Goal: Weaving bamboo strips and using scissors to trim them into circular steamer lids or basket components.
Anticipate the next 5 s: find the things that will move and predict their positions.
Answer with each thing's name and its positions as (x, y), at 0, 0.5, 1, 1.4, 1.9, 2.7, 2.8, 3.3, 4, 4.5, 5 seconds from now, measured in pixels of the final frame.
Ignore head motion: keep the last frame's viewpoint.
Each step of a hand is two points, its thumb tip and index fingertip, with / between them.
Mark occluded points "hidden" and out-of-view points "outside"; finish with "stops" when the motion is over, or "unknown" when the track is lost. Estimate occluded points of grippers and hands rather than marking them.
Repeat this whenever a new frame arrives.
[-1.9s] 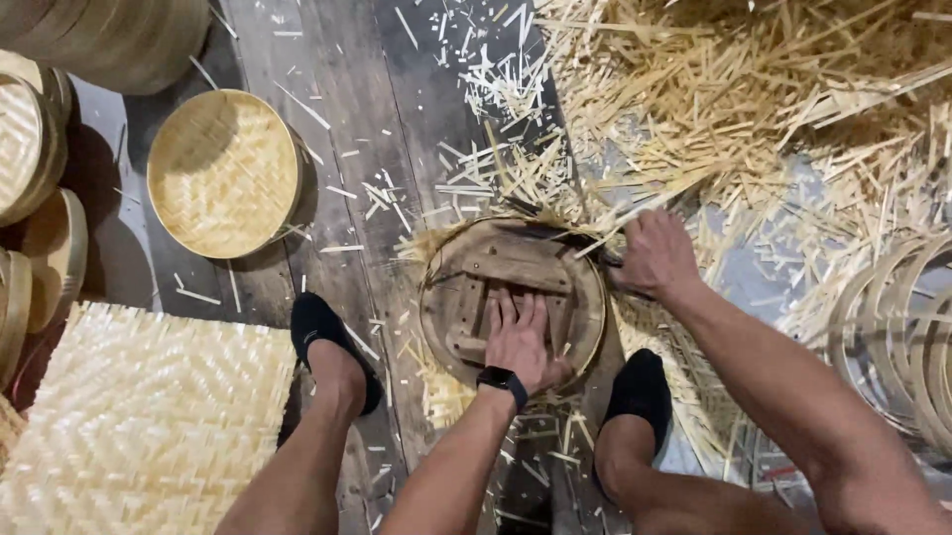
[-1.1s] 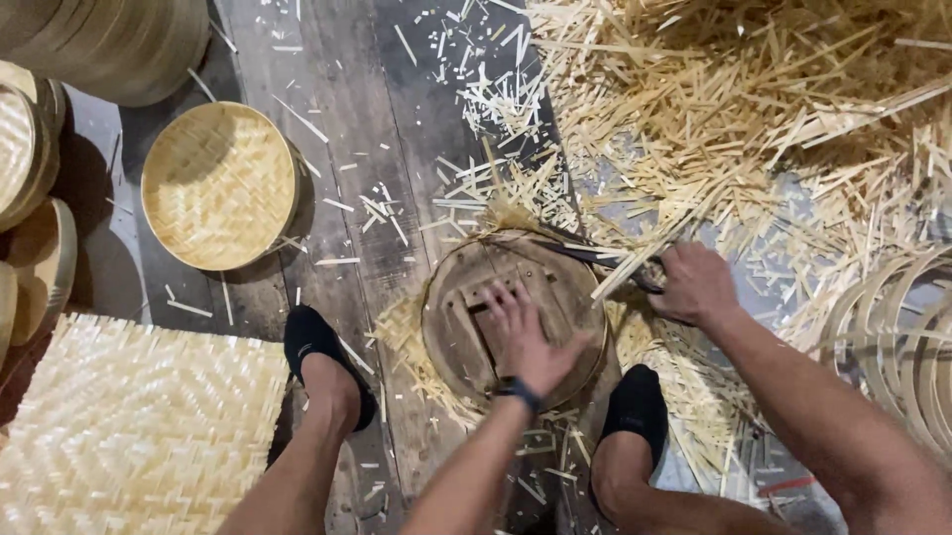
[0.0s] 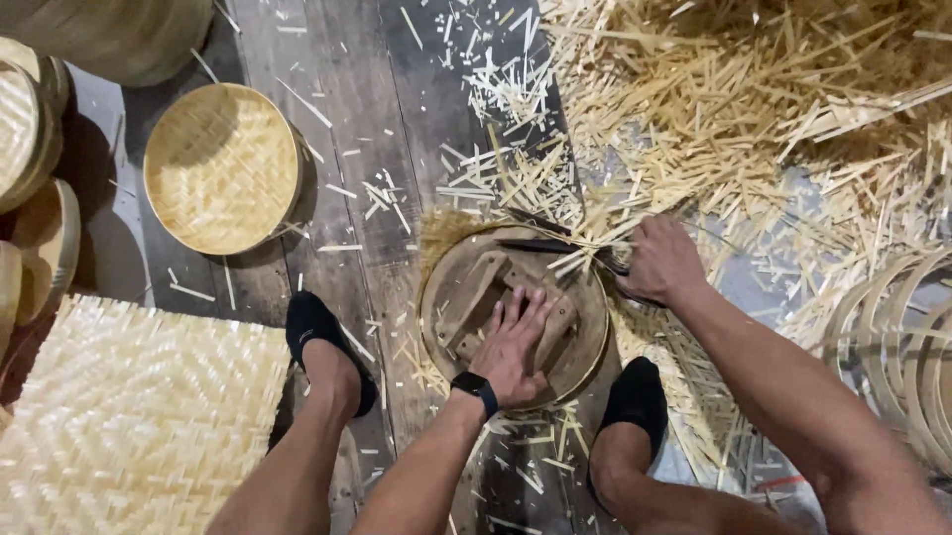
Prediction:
black scissors: (592, 253) (588, 251) (595, 257) (595, 253) (591, 246) (620, 267) (613, 268) (674, 208) (706, 244) stops
round wooden mold: (513, 317) (510, 315) (511, 318) (513, 317) (517, 322) (513, 330) (513, 338) (512, 334) (523, 333) stops
round woven bamboo tray: (513, 318) (510, 316) (512, 319) (515, 317) (519, 323) (514, 332) (514, 339) (513, 336) (526, 348) (525, 338) (517, 335)
left hand: (536, 380)/(547, 304) (571, 325)/(510, 282) (571, 355)/(523, 293) (557, 376)/(535, 304) (530, 372)/(545, 324) (504, 379)/(537, 361) (505, 377)/(536, 362) (512, 377)/(536, 362) (584, 270)/(556, 264) (464, 276)/(455, 275) (434, 327)/(430, 334)
right hand: (624, 276)/(648, 245) (620, 279)/(643, 246) (632, 261)/(644, 256) (629, 285)/(644, 251) (616, 273)/(641, 249) (654, 286)/(670, 275) (639, 287)/(658, 271) (683, 241)/(703, 235) (604, 327)/(610, 326) (605, 351)/(615, 349) (598, 358)/(608, 351)

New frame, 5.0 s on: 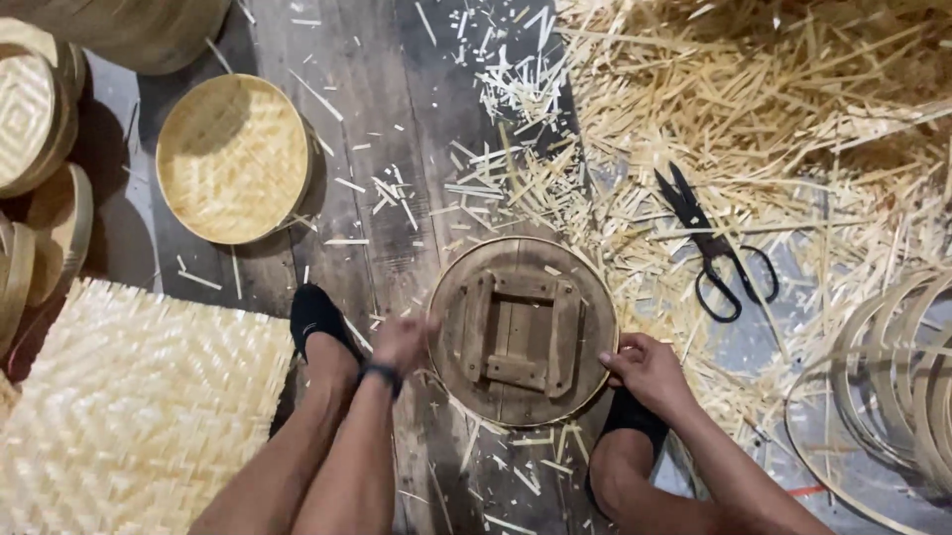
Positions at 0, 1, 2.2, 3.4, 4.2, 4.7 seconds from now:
round wooden mold: (522, 331) (522, 331) (709, 320) (553, 284) stops
round woven bamboo tray: (522, 331) (526, 305) (420, 131) hidden hidden hidden
woven bamboo mat: (146, 409) (146, 409) (146, 409) outside (256, 250) (538, 289)
left hand: (440, 319)/(436, 326) (478, 362)/(467, 355) (446, 241)/(451, 235) (310, 309)/(337, 332) (289, 266)/(293, 266) (464, 305)/(449, 295)
right hand: (602, 358)/(612, 353) (602, 339)/(616, 332) (776, 331)/(738, 297) (605, 320)/(602, 318) (656, 262)/(637, 241) (636, 291)/(654, 273)

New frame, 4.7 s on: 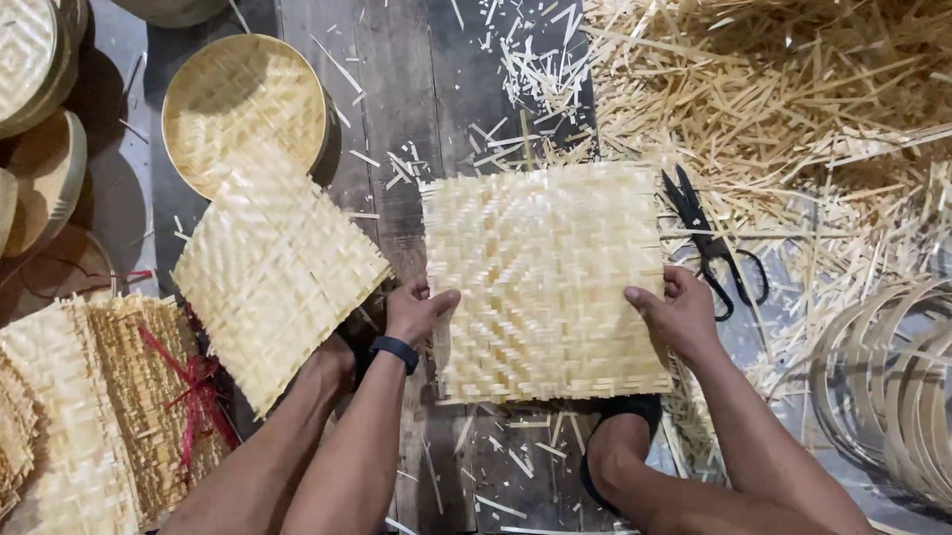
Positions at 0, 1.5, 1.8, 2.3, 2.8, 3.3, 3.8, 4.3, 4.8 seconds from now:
woven bamboo mat: (546, 282) (615, 294) (539, 272) (536, 282) (541, 299) (571, 307) (544, 300) (544, 291) (544, 291)
thin bamboo hoop: hidden hidden hidden hidden hidden hidden outside (658, 346) (541, 277)
left hand: (456, 293)/(440, 282) (591, 385)/(590, 372) (455, 297)/(450, 297) (502, 343)/(490, 280) (527, 385)/(507, 298) (538, 388)/(519, 306) (525, 397)/(511, 309) (487, 255)/(519, 251) (428, 271)/(432, 258)
right hand: (630, 293)/(647, 278) (560, 335)/(559, 291) (542, 325)/(541, 282) (538, 333)/(534, 291) (546, 344)/(535, 300) (635, 331)/(644, 287) outside (921, 405)/(941, 383) (646, 262)/(651, 240)

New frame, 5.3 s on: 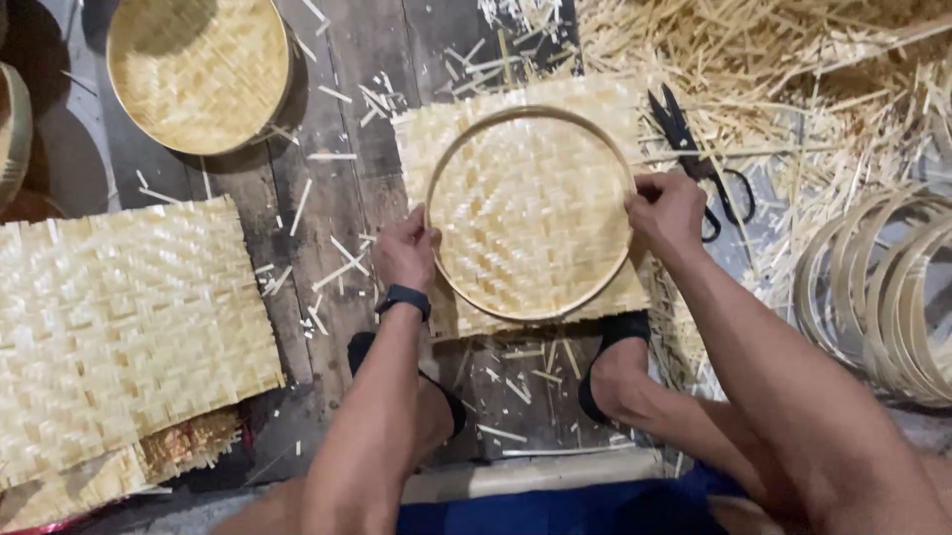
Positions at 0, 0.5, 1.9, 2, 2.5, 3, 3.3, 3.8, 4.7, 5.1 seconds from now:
woven bamboo mat: (524, 208) (524, 208) (536, 204) (526, 201) (531, 222) (524, 234) (535, 218) (527, 250) (542, 237) (564, 204)
thin bamboo hoop: (530, 214) (532, 212) (534, 237) (525, 232) (525, 246) (516, 252) (526, 242) (518, 259) (526, 242) (541, 220)
left hand: (435, 233)/(423, 213) (430, 235)/(420, 227) (509, 127)/(510, 117) (510, 129)/(510, 124) (515, 122)/(500, 145) (505, 123)/(482, 147) (460, 118)/(451, 117) (438, 173)/(437, 190) (410, 218)/(441, 217) (412, 198)/(446, 206)
right hand: (630, 197)/(635, 182) (626, 198)/(634, 185) (507, 297)/(509, 239) (535, 203)/(540, 155) (577, 144)/(584, 135) (585, 151)/(589, 180) (490, 108)/(509, 122) (523, 135)/(537, 119) (632, 183)/(612, 205) (658, 182)/(629, 204)

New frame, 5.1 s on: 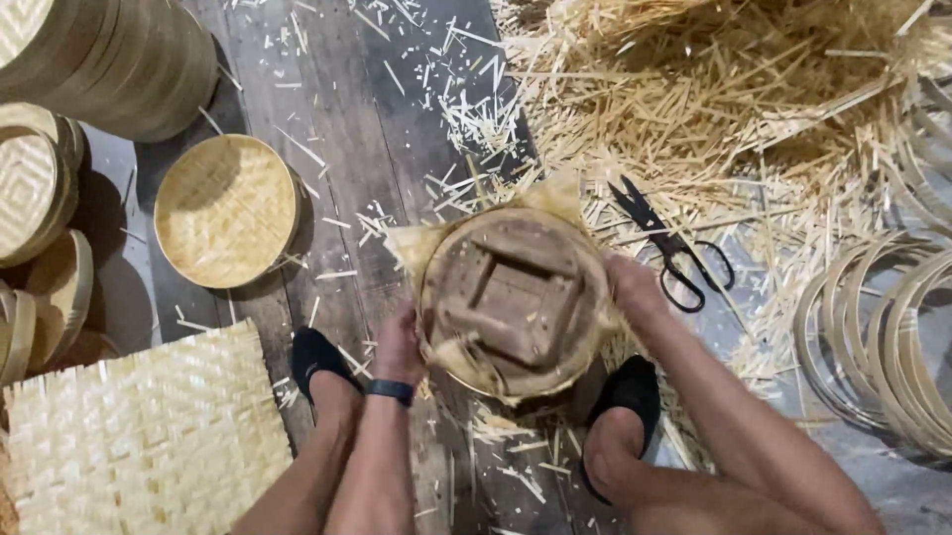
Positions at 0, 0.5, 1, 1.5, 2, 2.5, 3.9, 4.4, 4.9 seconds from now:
black scissors: (669, 244) (666, 260) (671, 331) (632, 306) (631, 280) (611, 271) (596, 262) (598, 268) (599, 257)
round wooden mold: (513, 302) (516, 348) (527, 346) (514, 325) (516, 318) (515, 326) (499, 324) stops
woven bamboo mat: (513, 297) (513, 342) (520, 343) (510, 322) (514, 319) (513, 324) (499, 325) stops
thin bamboo hoop: (513, 303) (512, 346) (520, 347) (513, 326) (514, 320) (513, 327) (500, 327) stops
left hand: (391, 299)/(427, 300) (532, 265)/(512, 218) (542, 283)/(519, 253) (552, 290)/(466, 290) (574, 314)/(495, 271) (577, 339)/(516, 272) (562, 339)/(500, 298) (549, 373)/(515, 308) (511, 367)/(524, 324)
right hand: (616, 255)/(595, 277) (679, 314)/(704, 278) (658, 358)/(688, 358) (637, 331)/(671, 337) (643, 317)/(675, 308) (648, 306)/(671, 282) (624, 281)/(647, 268) (628, 278)/(647, 264) (629, 285)/(640, 256)

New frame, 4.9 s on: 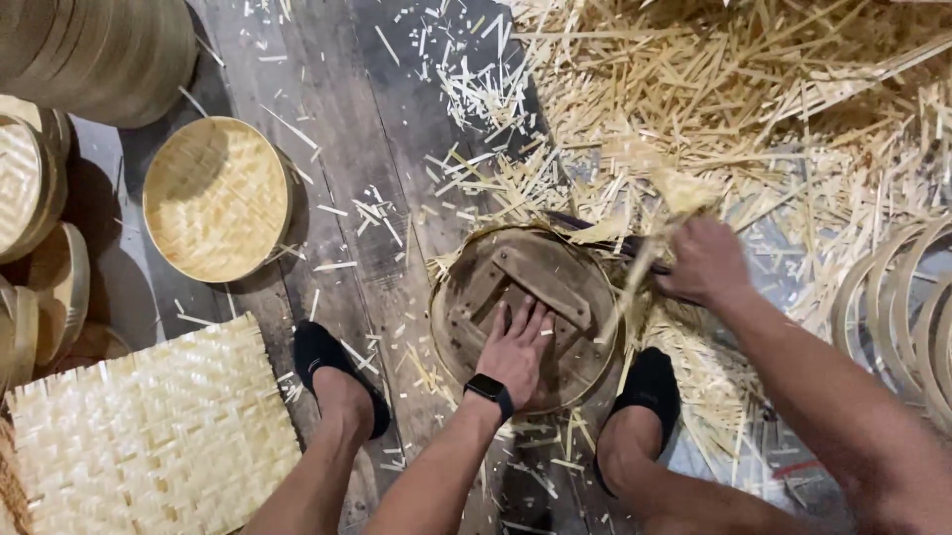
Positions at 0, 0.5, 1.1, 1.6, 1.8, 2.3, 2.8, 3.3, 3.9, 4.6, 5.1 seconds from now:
black scissors: (628, 245) (588, 234) (563, 244) (559, 239) (600, 241) (594, 243) (578, 241) (738, 207) (733, 214) stops
woven bamboo mat: (524, 318) (524, 321) (523, 328) (520, 321) (518, 318) (522, 320) (524, 321) (540, 326) (532, 341) (524, 323) (528, 322)
thin bamboo hoop: (524, 320) (524, 323) (525, 329) (522, 323) (519, 319) (525, 322) (527, 322) (540, 328) (529, 341) (524, 323) (528, 322)
left hand: (532, 359)/(546, 315) (519, 366)/(547, 335) (582, 342)/(550, 274) (559, 368)/(567, 296) (544, 378)/(570, 320) (528, 394)/(574, 330) (539, 393)/(579, 344) (544, 242)/(538, 238) (567, 246)/(545, 248) (446, 274)/(440, 277) (469, 381)/(466, 385)
right hand: (659, 275)/(672, 244) (657, 259)/(672, 239) (633, 270)/(657, 251) (619, 264)/(652, 244) (683, 265)/(687, 256) (668, 275)/(682, 257) (642, 273)/(667, 247) (714, 272)/(752, 246) (612, 322)/(622, 324) (617, 329)/(619, 322) (620, 337)/(627, 338)

